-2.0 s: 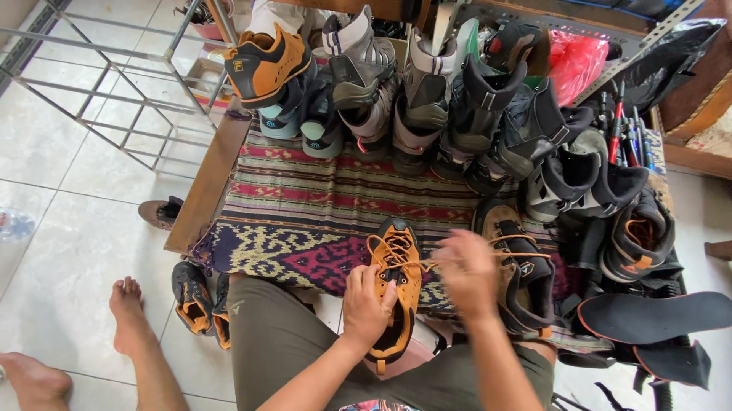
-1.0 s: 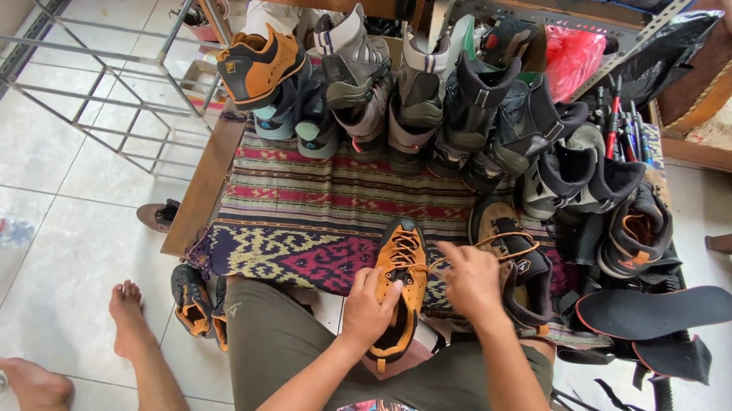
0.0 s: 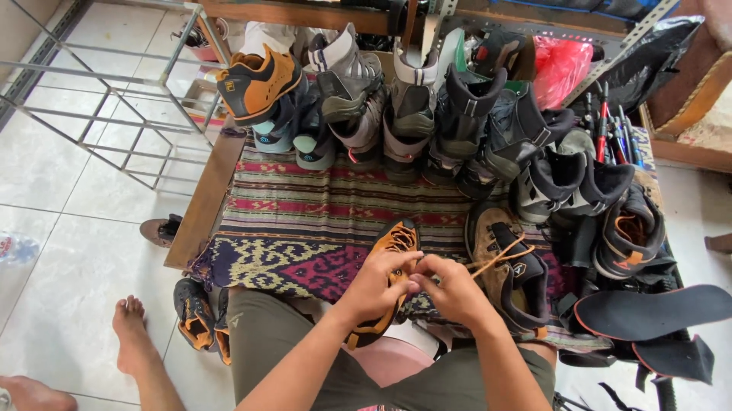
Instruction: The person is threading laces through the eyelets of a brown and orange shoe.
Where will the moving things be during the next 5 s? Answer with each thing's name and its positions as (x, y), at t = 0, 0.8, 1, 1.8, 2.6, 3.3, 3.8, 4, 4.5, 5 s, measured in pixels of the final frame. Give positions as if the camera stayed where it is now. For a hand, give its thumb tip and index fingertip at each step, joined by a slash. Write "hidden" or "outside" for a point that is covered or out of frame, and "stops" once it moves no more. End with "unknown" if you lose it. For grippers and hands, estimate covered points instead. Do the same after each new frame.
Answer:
orange shoelace: (452, 267) (447, 279) (433, 254) (414, 272) (423, 275) (428, 291) (478, 275) stops
left hand: (418, 286)/(422, 255) (431, 291)/(438, 270) (434, 292)/(428, 300) (388, 266)/(361, 250) (383, 270)/(371, 273) (374, 275)/(366, 260) (378, 275)/(364, 260) (380, 277)/(364, 261) (376, 274)/(359, 257) (380, 283)/(367, 267)
right hand: (413, 279)/(414, 278) (483, 253)/(481, 244) (444, 257)/(446, 251) (399, 246)/(396, 244) (386, 259)/(381, 262) (385, 260)/(380, 253) (376, 257)/(381, 263) (374, 257)/(380, 264) (367, 262)/(364, 262) (372, 263)/(373, 266)

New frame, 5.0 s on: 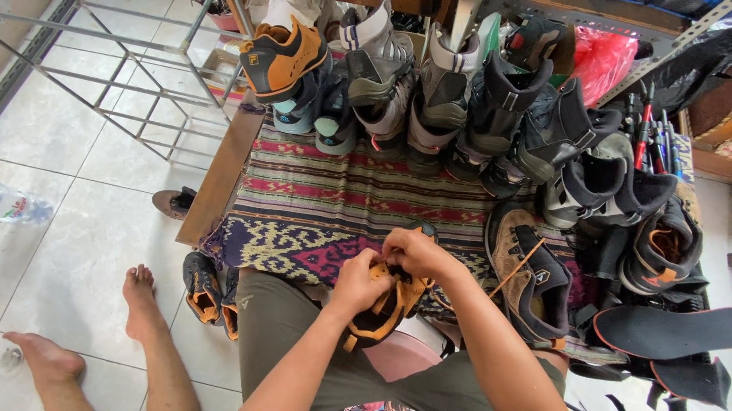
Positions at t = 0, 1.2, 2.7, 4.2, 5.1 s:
orange and black hiking shoe: (391, 291) (392, 290) (392, 288) (408, 263) (401, 253)
orange shoelace: (503, 277) (494, 288) (465, 285) (462, 283) (463, 274)
left hand: (394, 279)/(382, 261) (387, 269)/(385, 259) (386, 269)/(383, 259) (398, 251)/(396, 238) (424, 258)/(431, 265)
right hand: (388, 257)/(388, 260) (393, 265)/(396, 267) (397, 266)/(404, 268) (425, 293)/(425, 300) (493, 296)/(484, 289)

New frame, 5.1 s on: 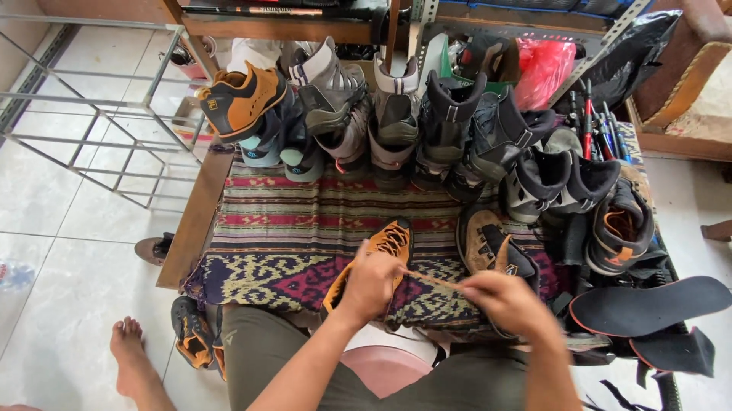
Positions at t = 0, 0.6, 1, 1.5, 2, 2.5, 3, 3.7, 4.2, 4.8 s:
orange and black hiking shoe: (372, 265) (369, 272) (369, 272) (375, 266) (374, 266) (375, 270) (375, 271) (372, 271) (372, 267) (372, 280)
orange shoelace: (435, 277) (447, 272) (412, 253) (415, 256) stops
left hand: (395, 267)/(403, 273) (439, 317)/(446, 326) (417, 289)/(415, 294) (406, 280)/(382, 269) (389, 284)/(371, 263) (380, 293)/(380, 271) (377, 292)/(383, 274) (380, 292)/(380, 273) (379, 290)/(383, 262) (398, 276)/(384, 269)
right hand: (465, 294)/(457, 289) (494, 261)/(497, 251) (425, 288)/(414, 276) (420, 284)/(415, 282) (397, 273)/(396, 271) (393, 277)/(394, 276) (392, 284)/(391, 280) (395, 269)/(385, 266) (398, 271)/(390, 271) (399, 280)/(394, 274)

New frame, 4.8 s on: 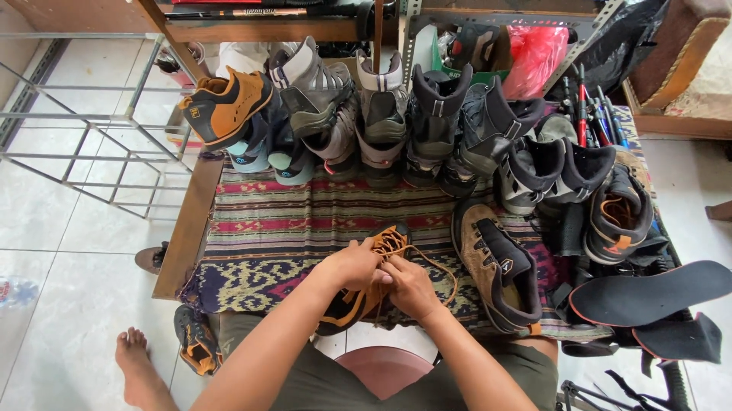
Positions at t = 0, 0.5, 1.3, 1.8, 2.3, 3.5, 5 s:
orange shoelace: (409, 253) (407, 254) (399, 253) (394, 234) (390, 243) (391, 252) (393, 256)
left hand: (391, 278)/(377, 272) (377, 264)/(370, 264) (364, 242)/(363, 247) (376, 263)/(375, 261) (384, 299)/(361, 246) (358, 275)/(354, 263) (296, 248)/(301, 246)
right hand: (392, 282)/(386, 276) (390, 277)/(378, 273) (376, 273)/(375, 269) (429, 198)/(426, 201) (406, 226)/(397, 229) (386, 300)/(391, 280) (492, 280)/(480, 265)

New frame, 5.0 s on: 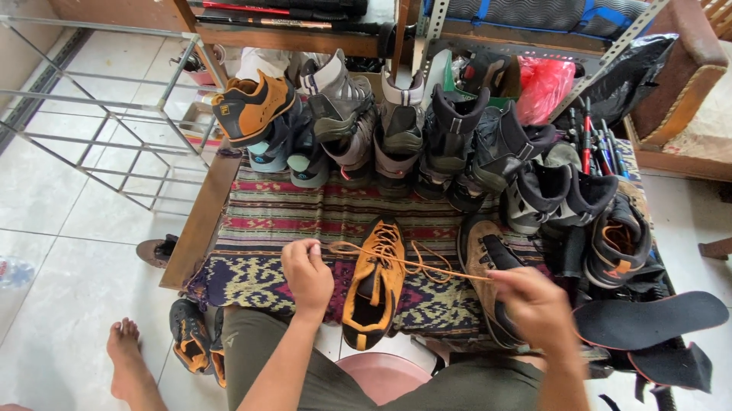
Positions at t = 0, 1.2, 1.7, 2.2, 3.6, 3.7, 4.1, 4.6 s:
orange shoelace: (406, 260) (394, 252) (392, 251) (393, 251) (417, 275) (415, 275) (419, 274) (420, 268)
left hand: (312, 247)/(317, 245) (391, 274)/(391, 267) (387, 269)/(384, 261) (384, 276)/(389, 251) (359, 277)/(360, 268) (358, 275)/(359, 266) (360, 274)/(361, 265) (377, 275)/(383, 270)
right hand: (500, 289)/(490, 275) (393, 284)/(391, 279) (395, 286)/(392, 279) (401, 277)/(396, 271) (394, 277)/(388, 269) (394, 277)/(392, 278) (409, 287)/(407, 287) (400, 278)/(400, 268)

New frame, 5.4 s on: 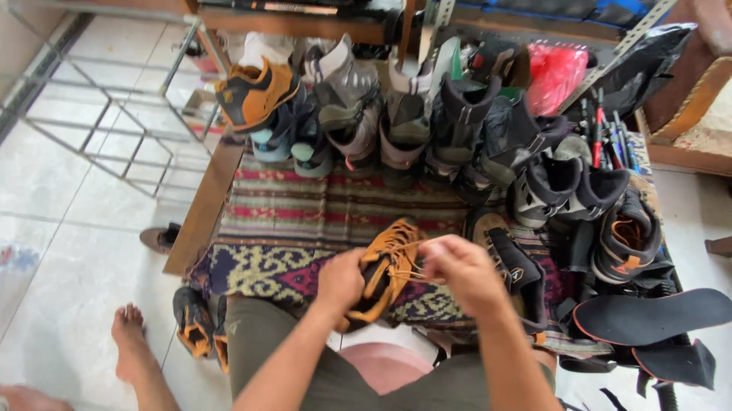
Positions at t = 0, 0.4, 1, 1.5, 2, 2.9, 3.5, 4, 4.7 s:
orange and black hiking shoe: (381, 272) (363, 280) (363, 272) (367, 261) (372, 265) (381, 343) (396, 387) (393, 382) (384, 347)
orange shoelace: (409, 260) (421, 273) (411, 263) (407, 254) (413, 257) (409, 329) (434, 402) (433, 396) (428, 396)
left hand: (362, 262)/(371, 254) (350, 274)/(357, 252) (362, 269)/(351, 241) (368, 258)/(365, 240) (367, 259)/(362, 239) (378, 330)/(374, 301) (391, 386)/(396, 347) (394, 387)/(399, 348) (384, 329)/(383, 296)
right hand: (432, 249)/(421, 245) (478, 261)/(483, 251) (377, 268)/(381, 270) (390, 255)/(384, 265) (376, 263)/(377, 267) (405, 326)/(398, 318) (429, 354)/(421, 363) (425, 348)/(416, 358) (402, 334)/(396, 327)

